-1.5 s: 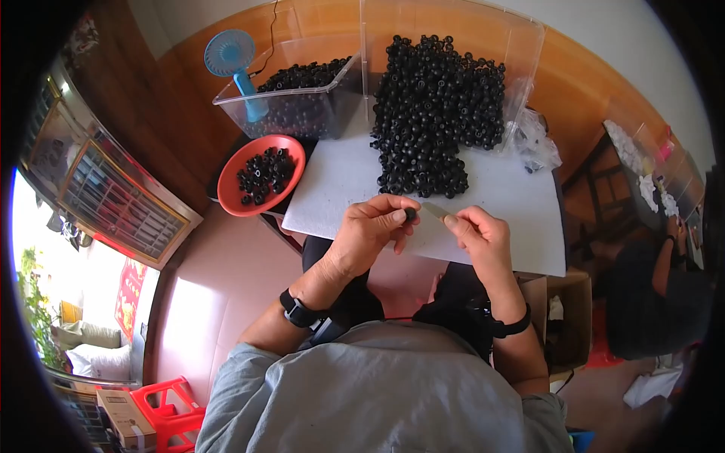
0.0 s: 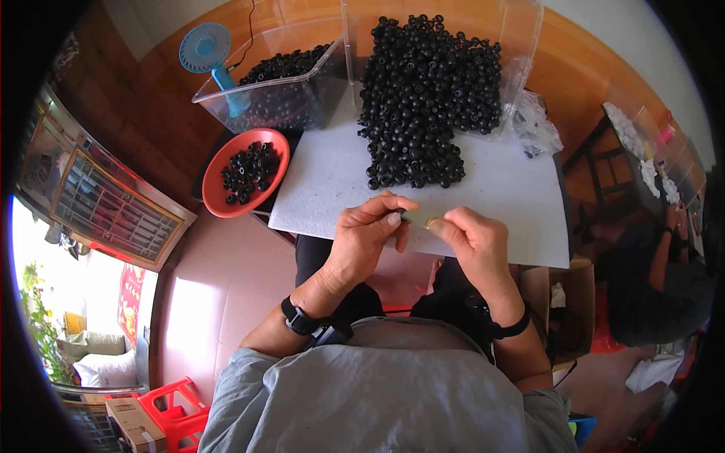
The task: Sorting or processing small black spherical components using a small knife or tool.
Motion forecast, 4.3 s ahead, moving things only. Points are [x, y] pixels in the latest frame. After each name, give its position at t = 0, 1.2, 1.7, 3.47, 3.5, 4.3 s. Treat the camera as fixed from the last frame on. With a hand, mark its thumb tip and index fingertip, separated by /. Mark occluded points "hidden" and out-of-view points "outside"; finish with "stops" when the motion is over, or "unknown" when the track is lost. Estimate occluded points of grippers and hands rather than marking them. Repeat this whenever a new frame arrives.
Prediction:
small knife: [424, 221] [428, 221] [424, 220] [424, 216] [422, 218] [431, 207]
black round component: [401, 214] [403, 213] [271, 171] hidden hidden hidden
black round component: hidden hidden hidden [381, 197] [383, 196] [403, 204]
left hand: [399, 214]/[415, 204] [396, 216]/[410, 204] [281, 174]/[283, 158] [380, 200]/[386, 187] [384, 201]/[390, 188] [396, 203]/[411, 190]

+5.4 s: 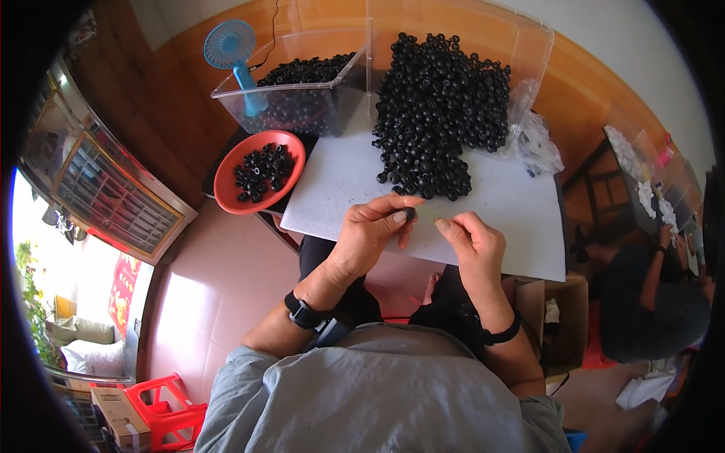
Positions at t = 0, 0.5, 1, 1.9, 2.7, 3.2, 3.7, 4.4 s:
small knife: [434, 220] [430, 218] [429, 225] [468, 223] [465, 225] [465, 227] [447, 236] [420, 218]
black round component: hidden hidden hidden hidden [361, 202] [356, 197] [352, 197] [349, 192]
handful of black round components: hidden hidden hidden [409, 181] [383, 198] [380, 191] stops
left hand: [405, 214]/[419, 201] [405, 213]/[419, 204] [397, 215]/[408, 203] [412, 205]/[416, 172] [355, 211]/[357, 197] [356, 203]/[356, 195] [350, 200]/[347, 194] [347, 197]/[346, 189]
right hand: [441, 221]/[451, 229] [439, 224]/[450, 233] [442, 228]/[452, 235] [479, 228]/[489, 238] [474, 231]/[487, 239] [475, 231]/[487, 239] [459, 235]/[472, 241] [433, 222]/[445, 222]

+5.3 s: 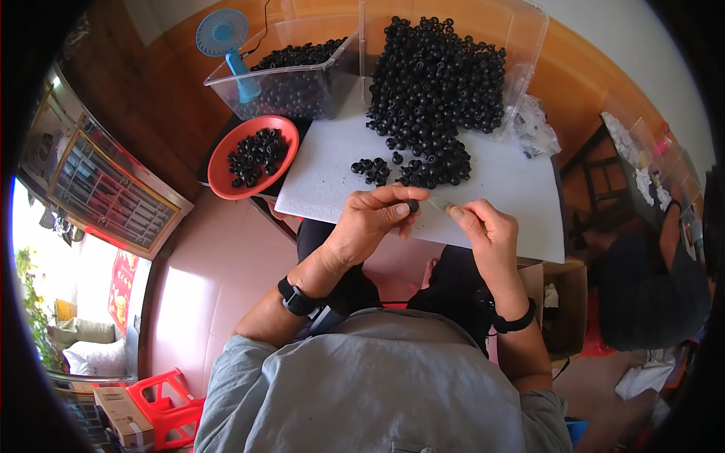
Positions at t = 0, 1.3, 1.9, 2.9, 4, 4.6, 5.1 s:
small knife: [445, 206] [433, 209] [447, 204] [433, 212] [440, 202] [462, 205] [437, 205]
black round component: hidden hidden hidden [380, 185] [390, 195] [402, 202] [413, 205]
left hand: [407, 205]/[423, 194] [409, 208]/[423, 199] [408, 207]/[423, 198] [380, 193]/[378, 182] [383, 200]/[389, 191] [401, 207]/[405, 196] [407, 203]/[420, 192]
right hand: [456, 207]/[462, 214] [442, 211]/[456, 221] [452, 206]/[457, 218] [445, 213]/[458, 225] [456, 211]/[459, 207] [478, 215]/[474, 203] [446, 205]/[454, 218]

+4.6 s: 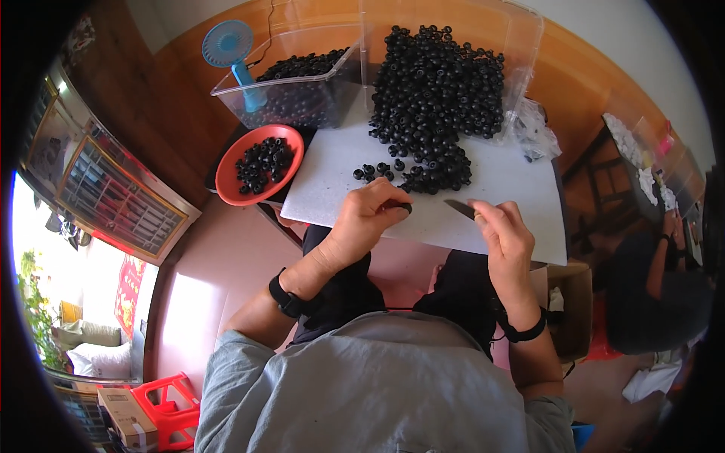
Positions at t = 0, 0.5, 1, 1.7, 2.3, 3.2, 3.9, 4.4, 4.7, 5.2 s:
small knife: [463, 210] [439, 210] [434, 211] [437, 215] [435, 214] [439, 214] [434, 219] stops
black round component: [404, 207] [415, 210] [413, 211] [413, 212] [413, 213] [414, 214] [286, 154] hidden hidden hidden
left hand: [403, 213]/[407, 202] [409, 208]/[422, 197] [408, 213]/[422, 197] [410, 216]/[424, 200] [409, 216]/[423, 200] [411, 215]/[422, 204] [287, 161]/[290, 148] [347, 174]/[347, 164] [347, 174]/[347, 168] [358, 183]/[368, 172]
right hand: [479, 219]/[474, 207] [447, 210]/[456, 223] [442, 212]/[454, 223] [447, 215]/[458, 225] [443, 215]/[459, 227] [448, 216]/[457, 225] [448, 217]/[458, 228] stops

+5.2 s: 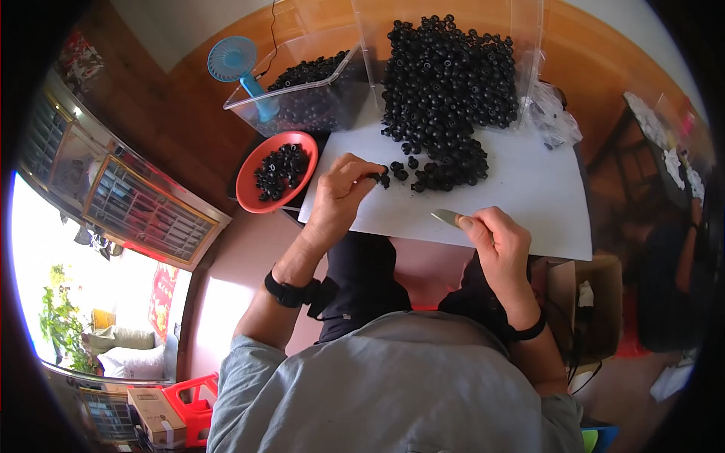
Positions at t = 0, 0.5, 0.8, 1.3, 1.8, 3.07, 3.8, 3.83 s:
black round component: [375, 176] [421, 206] [426, 208] [426, 208] [424, 212] hidden hidden hidden
left hand: [371, 184]/[380, 172] [418, 206]/[431, 192] [426, 215]/[440, 195] [424, 213]/[440, 196] [423, 214]/[437, 203] [377, 183]/[375, 179] [387, 193]/[391, 185] [388, 193]/[393, 185]

